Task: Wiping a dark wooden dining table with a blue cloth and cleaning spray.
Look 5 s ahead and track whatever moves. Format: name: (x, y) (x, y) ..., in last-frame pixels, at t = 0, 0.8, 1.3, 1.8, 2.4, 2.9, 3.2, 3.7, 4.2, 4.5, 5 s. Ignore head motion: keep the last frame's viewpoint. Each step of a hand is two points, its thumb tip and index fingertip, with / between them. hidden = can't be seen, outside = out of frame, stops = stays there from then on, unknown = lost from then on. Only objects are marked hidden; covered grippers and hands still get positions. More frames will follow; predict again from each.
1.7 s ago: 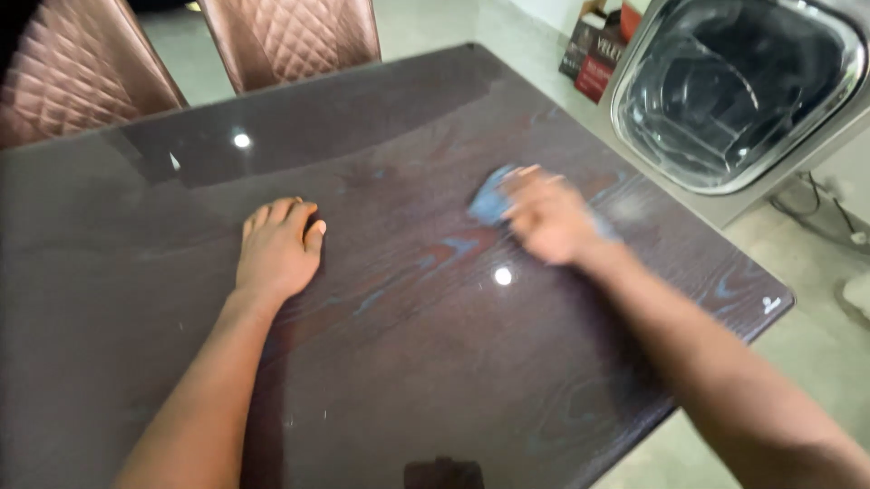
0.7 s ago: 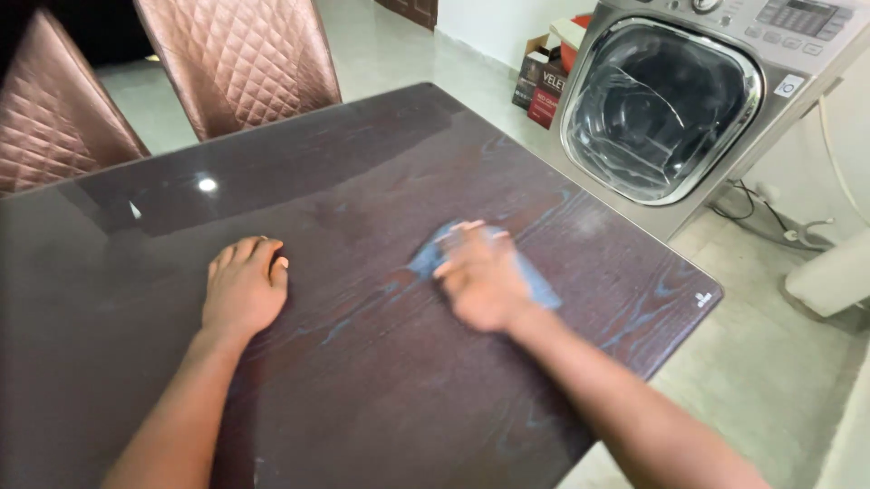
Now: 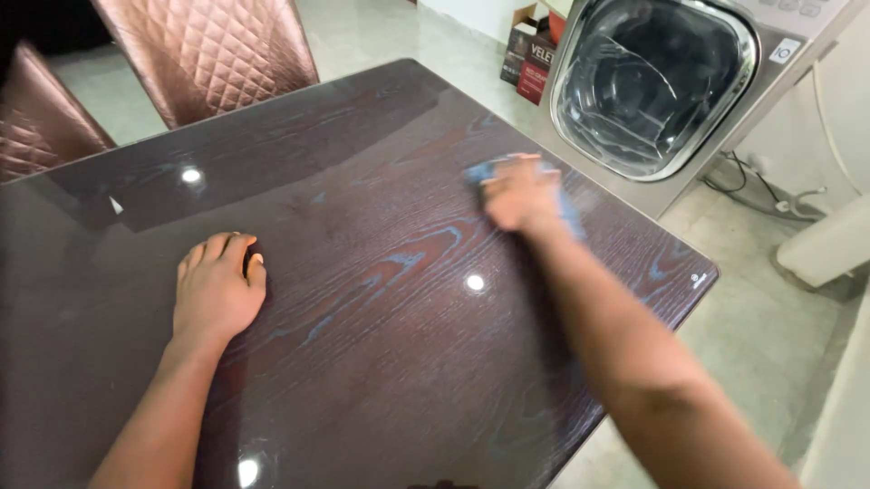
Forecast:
blue cloth: (523, 190) (586, 190) (408, 163) (504, 176) (517, 224) (462, 208) (409, 209) (444, 164) (253, 233) (432, 151) (192, 206)
left hand: (255, 260)/(248, 239) (258, 276)/(249, 250) (261, 285)/(252, 260) (253, 274)/(247, 254) (253, 271)/(246, 250) (253, 273)/(247, 251) (257, 261)/(249, 251) (191, 283)/(146, 266) (180, 288)/(156, 267) (184, 288)/(159, 268) (173, 285)/(147, 262)
right hand: (494, 183)/(506, 163) (562, 188)/(567, 162) (375, 166)/(382, 142) (504, 179)/(501, 169) (517, 240)/(501, 215) (445, 217)/(439, 188) (375, 222)/(380, 189) (409, 161)/(417, 138) (234, 249)/(211, 226) (403, 150)/(404, 129) (157, 226)/(147, 199)

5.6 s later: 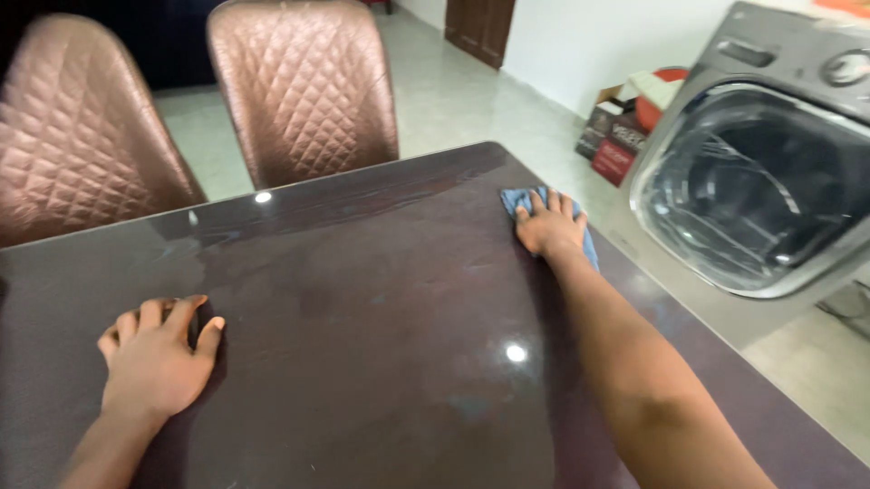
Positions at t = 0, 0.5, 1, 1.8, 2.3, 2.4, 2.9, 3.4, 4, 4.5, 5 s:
blue cloth: (546, 217) (708, 387) (503, 345) (504, 341) (518, 286) (512, 275) (442, 273) (380, 295) (283, 308) (154, 387) (82, 412)
left hand: (217, 325)/(198, 297) (205, 323)/(189, 300) (279, 356)/(242, 318) (276, 345)/(241, 313) (286, 350)/(248, 318) (288, 346)/(252, 313) (167, 376)/(155, 363) (57, 391)/(31, 382) outside outside outside
right hand: (519, 210)/(533, 190) (670, 384)/(678, 339) (468, 359)/(472, 315) (475, 360)/(471, 317) (493, 292)/(489, 267) (468, 268)/(479, 238) (421, 279)/(417, 257) (345, 301)/(353, 276) (234, 328)/(244, 291) (100, 414)/(102, 382) (26, 454)/(19, 415)

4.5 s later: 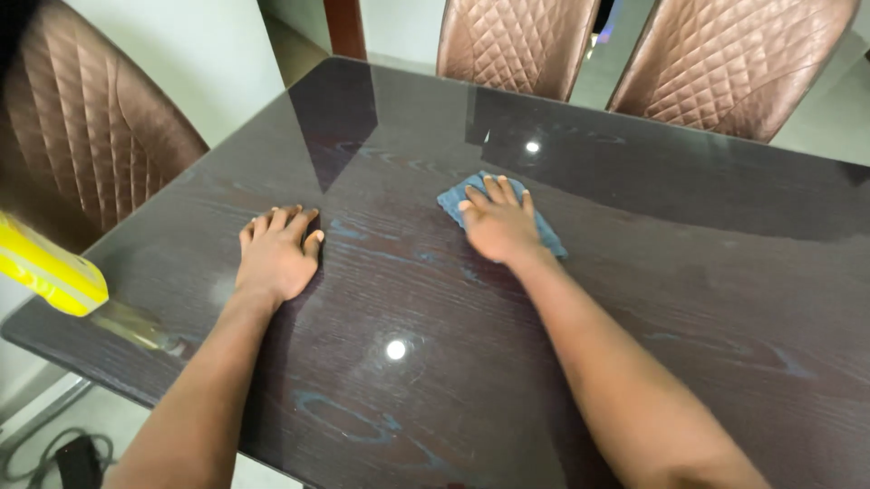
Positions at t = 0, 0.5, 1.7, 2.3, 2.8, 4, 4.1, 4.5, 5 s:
blue cloth: (496, 212) (456, 198) (393, 182) (255, 218) (93, 304) (209, 232) (152, 288) (204, 240) (158, 284)
yellow spray bottle: (41, 266) (41, 266) (41, 266) outside outside outside outside outside outside
left hand: (319, 236)/(313, 210) (322, 238)/(314, 211) (132, 328)/(91, 351) outside outside outside outside outside outside
right hand: (466, 206)/(469, 187) (424, 200)/(426, 176) (365, 184)/(362, 159) (227, 233)/(221, 203) (85, 241)/(57, 231) (176, 253)/(162, 229) (123, 317)/(99, 295) (171, 263)/(155, 238) (143, 312)/(114, 288)

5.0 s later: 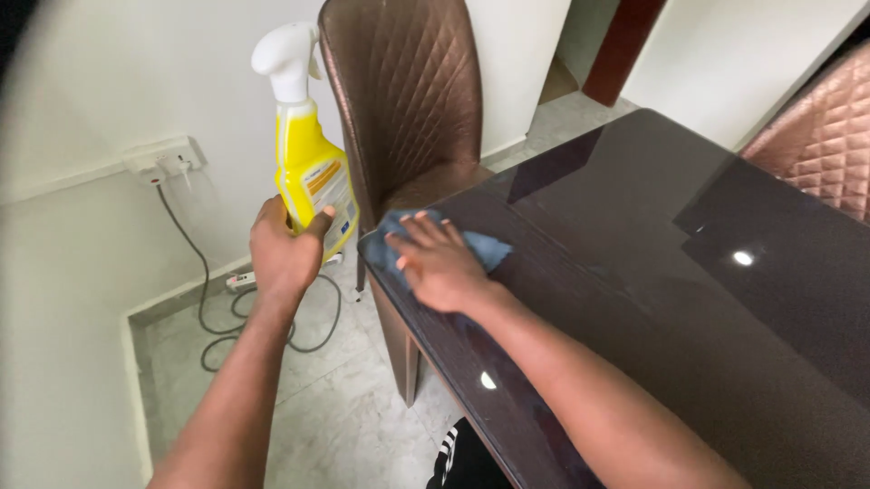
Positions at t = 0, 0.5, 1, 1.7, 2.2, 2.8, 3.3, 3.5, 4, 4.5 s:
blue cloth: (424, 247) (428, 223) (581, 228) (598, 265) (601, 282) (461, 272) (498, 210) (517, 198) (521, 172) (521, 174)
yellow spray bottle: (310, 163) (345, 153) (370, 136) (520, 139) (541, 141) (598, 116) stops
left hand: (328, 211)/(303, 209) (351, 205)/(327, 201) (373, 192)/(348, 184) (500, 188)/(473, 179) (512, 189)/(491, 171) (395, 207)/(364, 203) (395, 205)/(373, 208) (391, 199)/(372, 207) (388, 194)/(371, 203) (384, 192)/(361, 197)
right hand: (406, 263)/(395, 233) (402, 232)/(396, 208) (550, 228)/(556, 203) (579, 276)/(576, 245) (580, 292)/(574, 260) (440, 297)/(433, 261) (485, 219)/(476, 196) (488, 201)/(492, 179) (494, 171)/(499, 151) (498, 181)/(500, 154)

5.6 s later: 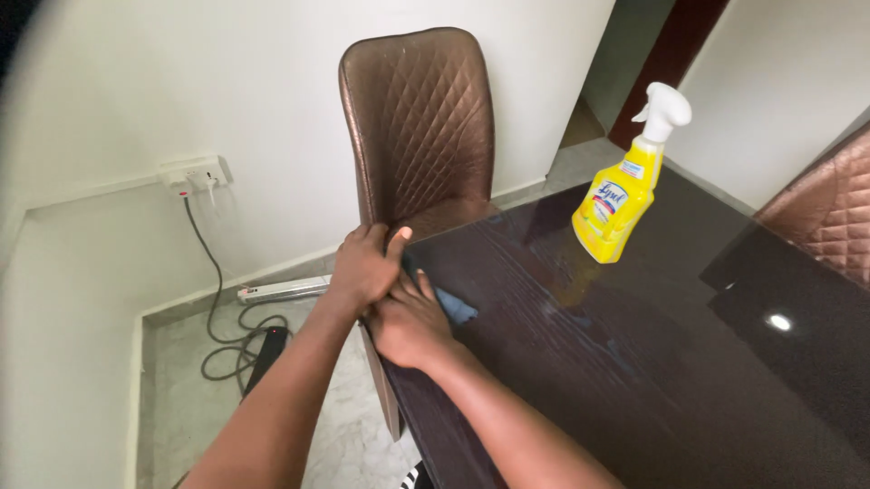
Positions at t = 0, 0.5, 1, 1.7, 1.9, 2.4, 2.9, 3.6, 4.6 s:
blue cloth: (438, 299) (551, 297) (690, 357) (735, 320) (580, 287) (846, 423) (534, 315) (651, 386) outside
left hand: (403, 232)/(385, 232) (448, 256)/(433, 243) (454, 262)/(431, 246) (449, 269)/(429, 250) (442, 267)/(425, 250) (451, 270)/(430, 252) (437, 272)/(418, 251) (705, 313)/(687, 300) (674, 321)/(667, 293)
right hand: (372, 310)/(374, 276) (511, 313)/(528, 274) (681, 359)/(671, 328) (722, 312)/(732, 284) (565, 297)/(576, 270) (832, 415)/(848, 381) (531, 325)/(528, 292) (651, 403)/(655, 363) outside

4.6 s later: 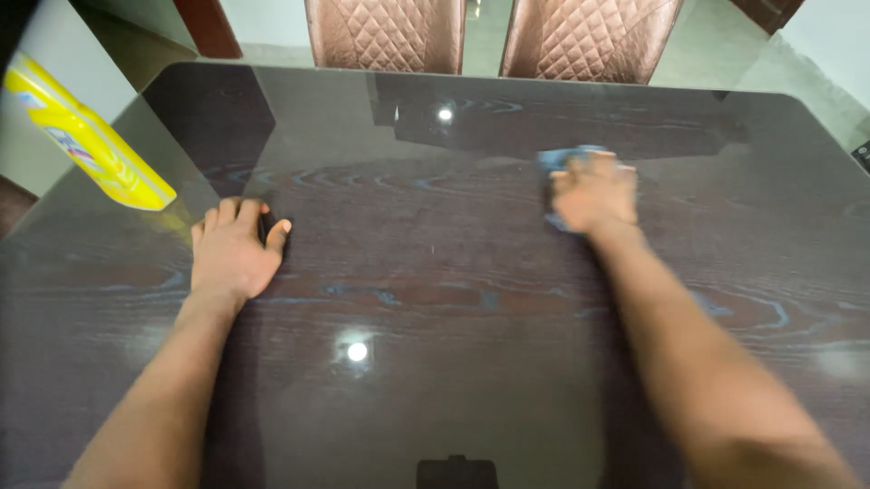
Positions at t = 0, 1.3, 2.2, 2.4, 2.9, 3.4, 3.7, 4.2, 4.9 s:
blue cloth: (578, 179) (533, 191) (556, 200) (603, 174) (585, 180) (461, 259) (579, 178) (572, 194) (594, 178)
right hand: (561, 177)/(574, 162) (510, 196)/(531, 185) (556, 211)/(559, 206) (576, 171)/(595, 164) (575, 186)/(575, 160) (463, 286)/(442, 248) (563, 181)/(571, 176) (566, 205)/(556, 179) (570, 176)/(574, 146)

